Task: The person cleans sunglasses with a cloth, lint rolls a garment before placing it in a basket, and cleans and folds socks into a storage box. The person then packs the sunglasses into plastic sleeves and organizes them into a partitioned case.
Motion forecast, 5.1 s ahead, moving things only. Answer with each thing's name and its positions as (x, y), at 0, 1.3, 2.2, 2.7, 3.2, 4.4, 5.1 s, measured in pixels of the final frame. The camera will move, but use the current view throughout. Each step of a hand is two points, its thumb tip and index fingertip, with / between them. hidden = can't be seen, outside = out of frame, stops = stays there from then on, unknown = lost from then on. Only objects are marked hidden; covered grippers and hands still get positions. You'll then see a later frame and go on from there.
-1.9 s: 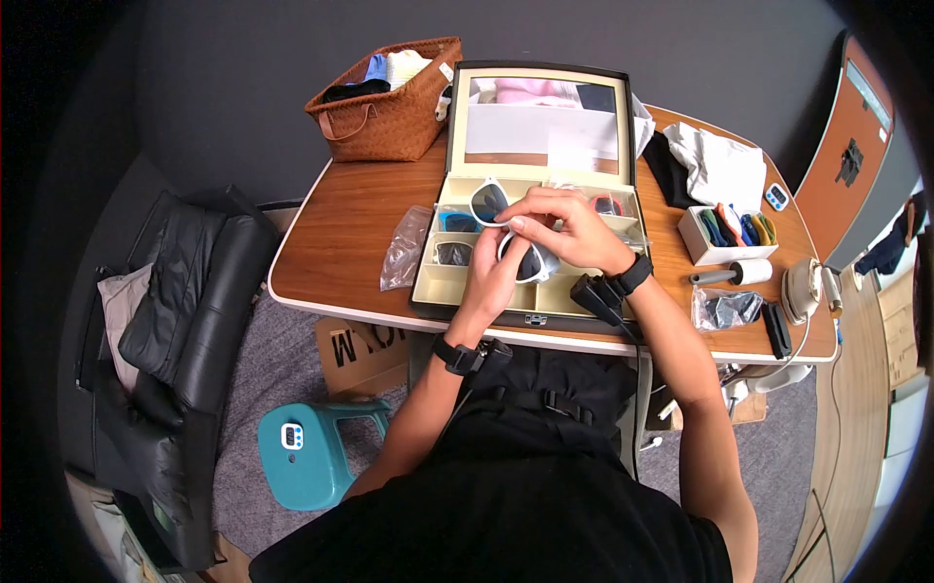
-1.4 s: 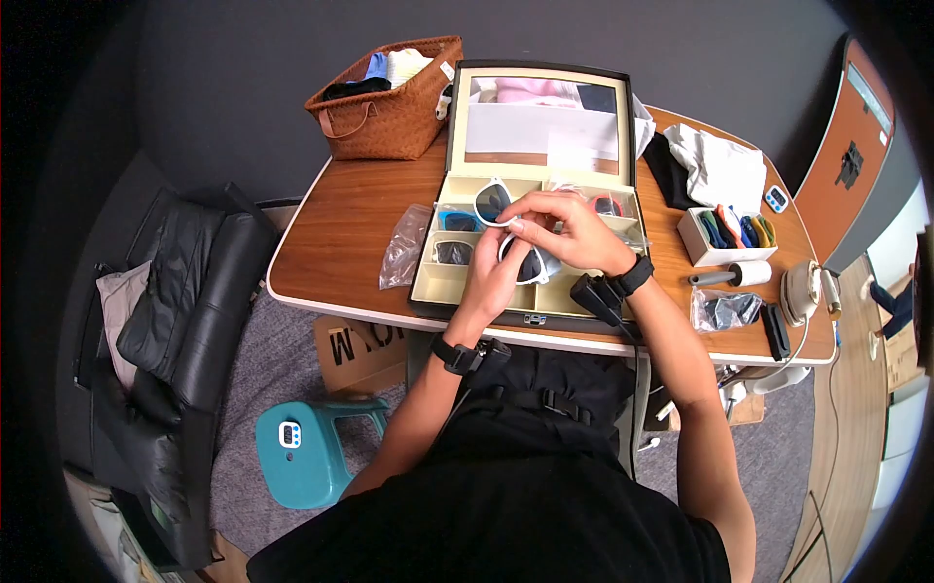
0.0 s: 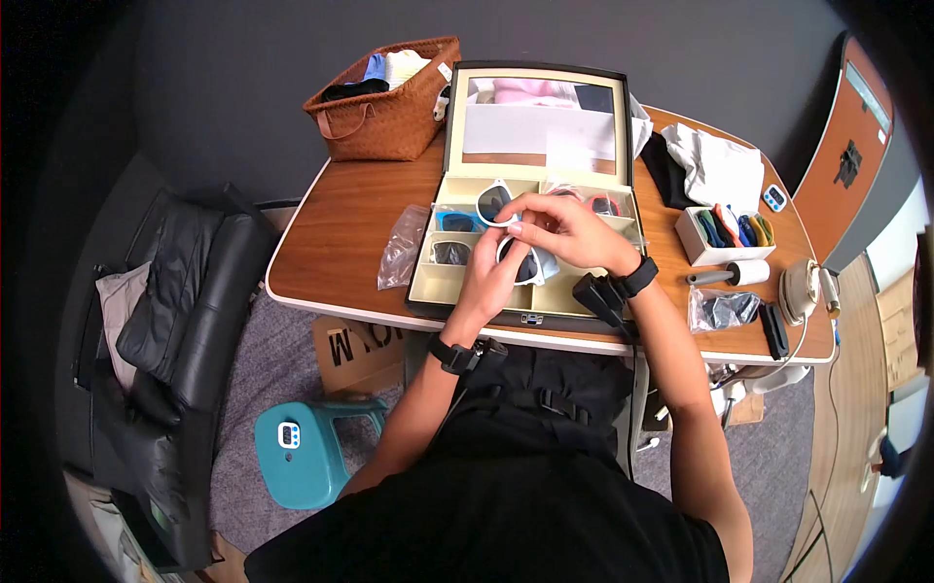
white-framed sunglasses: (508, 232) (509, 232) (511, 231) (512, 230) (514, 232) (485, 226) (489, 230)
light blue cleaning cloth: (546, 264) (546, 262) (545, 260) (543, 250) (542, 248) (520, 225) (518, 223)
left hand: (525, 232)/(527, 226) (527, 232)/(529, 225) (529, 233)/(531, 227) (533, 233)/(530, 225) (535, 237)/(530, 221) (495, 240)/(489, 210) (495, 240)/(494, 209)
right hand: (515, 230)/(504, 223) (518, 225)/(503, 198) (526, 219)/(515, 191) (525, 206)/(521, 172) (527, 202)/(521, 182) (525, 218)/(520, 210) (527, 198)/(520, 198)

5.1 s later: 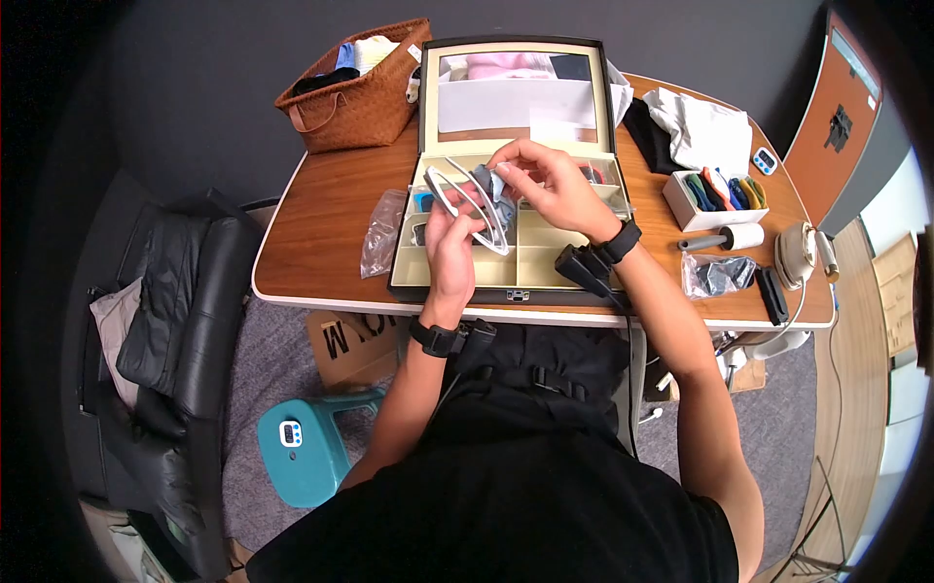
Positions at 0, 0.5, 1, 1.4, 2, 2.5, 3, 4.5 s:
white-framed sunglasses: (466, 207) (466, 212) (461, 214) (474, 205) (481, 183) (651, 161) (636, 174) (640, 185)
light blue cleaning cloth: (496, 197) (495, 190) (501, 203) (500, 216) (501, 238) (605, 196) stops
left hand: (472, 216)/(469, 184) (474, 220)/(487, 184) (467, 213)/(480, 187) (471, 203)/(470, 178) (486, 204)/(469, 178) (387, 325)/(387, 328) (383, 241)/(362, 253) (504, 182)/(499, 162)
right hand: (501, 170)/(495, 171) (514, 150)/(499, 146) (508, 179)/(499, 166) (487, 217)/(488, 210) (494, 182)/(488, 177) (652, 154)/(656, 152) (635, 166)/(639, 164) (615, 195)/(615, 177)

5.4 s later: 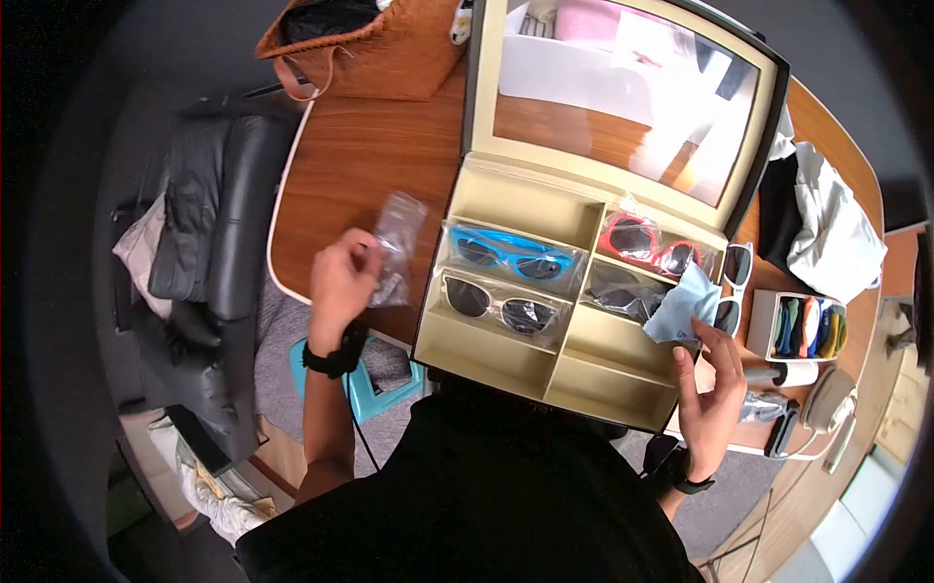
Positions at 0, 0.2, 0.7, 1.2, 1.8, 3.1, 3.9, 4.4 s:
empty clear plastic sleeve: (394, 248) (362, 218) (368, 210) stops
lint roller: (782, 375) (782, 375) (782, 375) (781, 372) (825, 394) (616, 353) (744, 420) (746, 409)
left hand: (380, 250)/(370, 247) (352, 224)/(340, 213) (415, 203)/(420, 177) (470, 231)/(477, 208) (497, 269)/(503, 241) (725, 434)/(712, 254) (840, 265)/(809, 247) (843, 237)/(832, 234)
right hand: (681, 352)/(699, 324) (695, 357)/(715, 332) (810, 340)/(811, 341) (771, 389)/(770, 363) (811, 438)/(829, 415) (660, 414)/(668, 375) (736, 454)/(730, 442) (734, 446)/(727, 436)

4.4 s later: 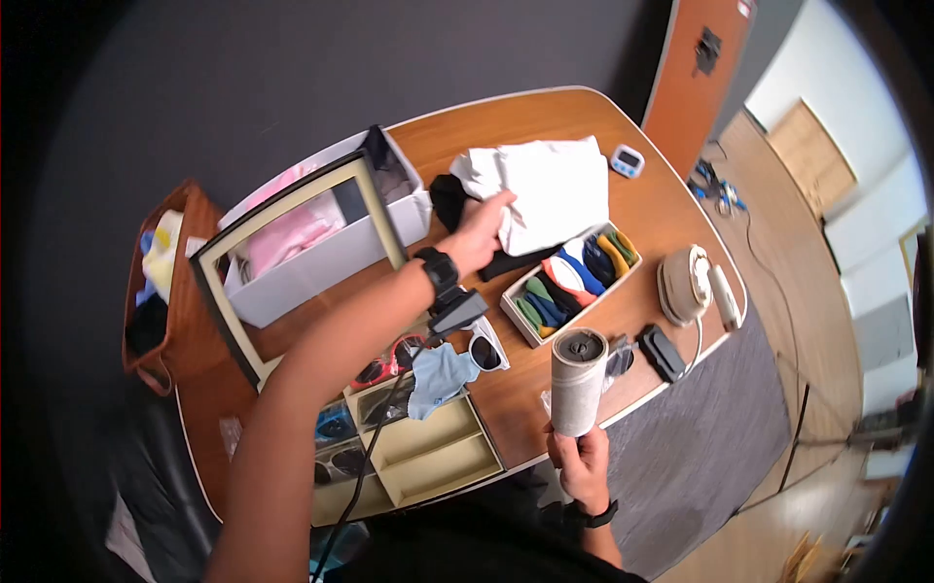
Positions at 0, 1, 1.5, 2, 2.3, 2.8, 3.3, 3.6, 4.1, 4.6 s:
lint roller: (576, 388) (475, 345) (336, 373) (395, 328) (394, 328) (345, 402) (332, 340) (337, 354) (464, 235) (366, 424)
white garment: (540, 189) (315, 374) (326, 387) (326, 389) (323, 388) (315, 386) (335, 388) (311, 393) (300, 425) (341, 429)
left hand: (520, 193)/(524, 198) (312, 417)/(301, 393) (327, 433)/(320, 410) (327, 431)/(323, 411) (324, 431)/(321, 412) (318, 427)/(311, 403) (348, 446)/(320, 427) (332, 440)/(304, 411) (298, 470)/(292, 455) (344, 497)/(346, 479)
right hand: (555, 432)/(548, 430) (477, 416)/(479, 386) (376, 417)/(371, 395) (416, 392)/(428, 381) (417, 395)/(427, 389) (383, 432)/(393, 424) (374, 387)/(388, 381) (384, 392)/(401, 390) (497, 347)/(490, 352) (410, 442)/(424, 422)

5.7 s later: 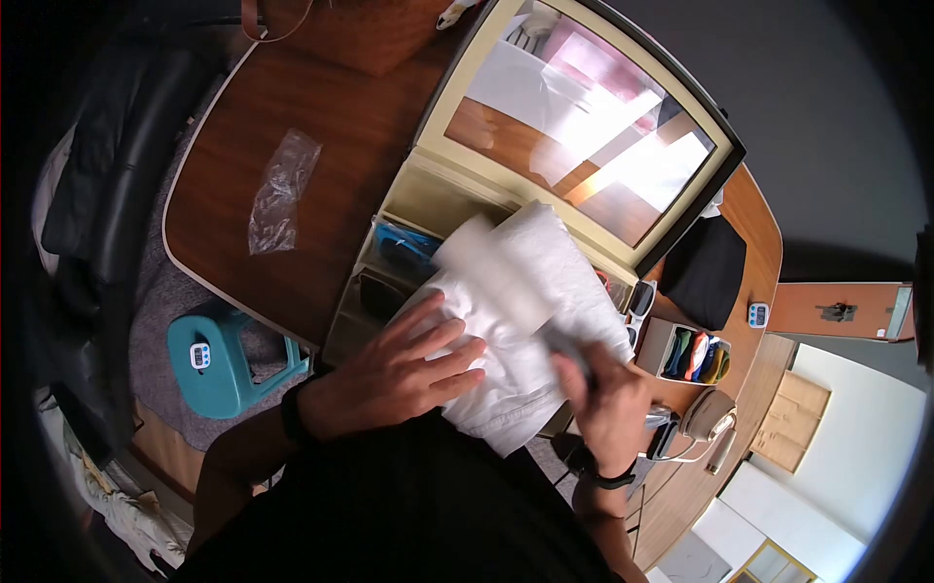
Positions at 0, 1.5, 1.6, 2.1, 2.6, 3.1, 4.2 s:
lint roller: (501, 281) (507, 372) (518, 370) (548, 346) (588, 332) (676, 299) (440, 319)
white garment: (525, 328) (517, 322) (520, 321) (520, 329) (519, 334) (432, 240) (391, 249)
left hand: (453, 388)/(474, 375) (428, 337)/(421, 299) (428, 338)/(420, 300) (427, 398)/(454, 362) (419, 367)/(470, 355) (309, 222)/(326, 199) (313, 268)/(318, 239)
right hand: (561, 356)/(585, 350) (570, 419)/(586, 416) (577, 418)/(592, 416) (586, 420)/(598, 413) (619, 408)/(627, 410) (680, 386)/(680, 376) (535, 334)/(546, 292)

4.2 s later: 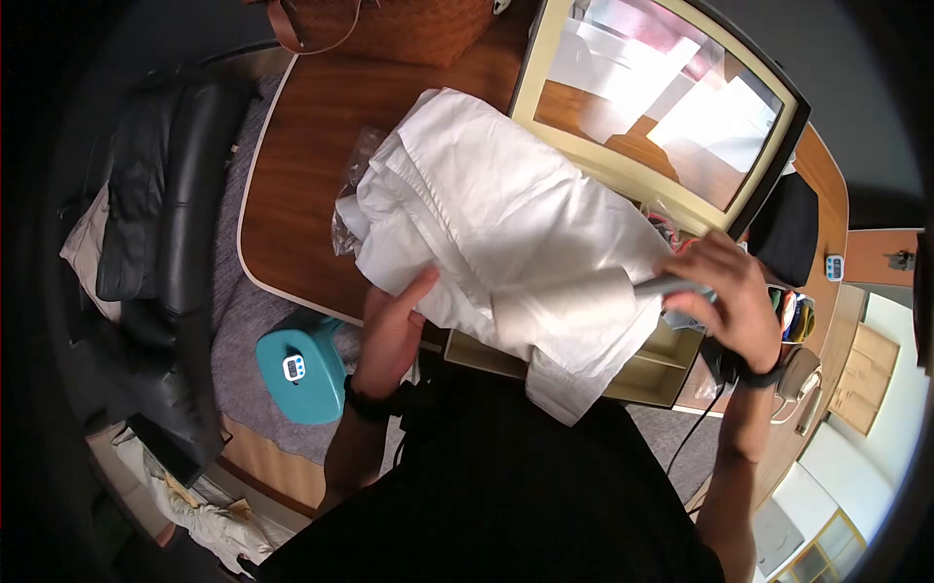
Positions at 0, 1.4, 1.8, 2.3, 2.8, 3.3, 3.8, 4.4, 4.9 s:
lint roller: (569, 306) (571, 209) (644, 174) (681, 383) (693, 385) (712, 200) (652, 263) (623, 270) (640, 179)
white garment: (504, 240) (545, 266) (559, 270) (560, 271) (648, 232) (603, 216) (575, 193) (565, 191) (545, 191)
left hand: (427, 271)/(423, 240) (465, 291)/(463, 233) (433, 240)/(468, 170) (443, 231)/(498, 213) (596, 127)/(608, 100) (522, 276)/(526, 221) (545, 369)/(568, 349) (542, 359)/(574, 333) (515, 349)/(546, 324)
right hand: (662, 312)/(666, 269) (668, 240)/(667, 216) (724, 253)/(719, 227) (740, 393)/(737, 372) (719, 405)/(720, 386) (729, 294)/(726, 291) (701, 328)/(714, 312) (699, 289)/(710, 269) (702, 239)/(713, 228)

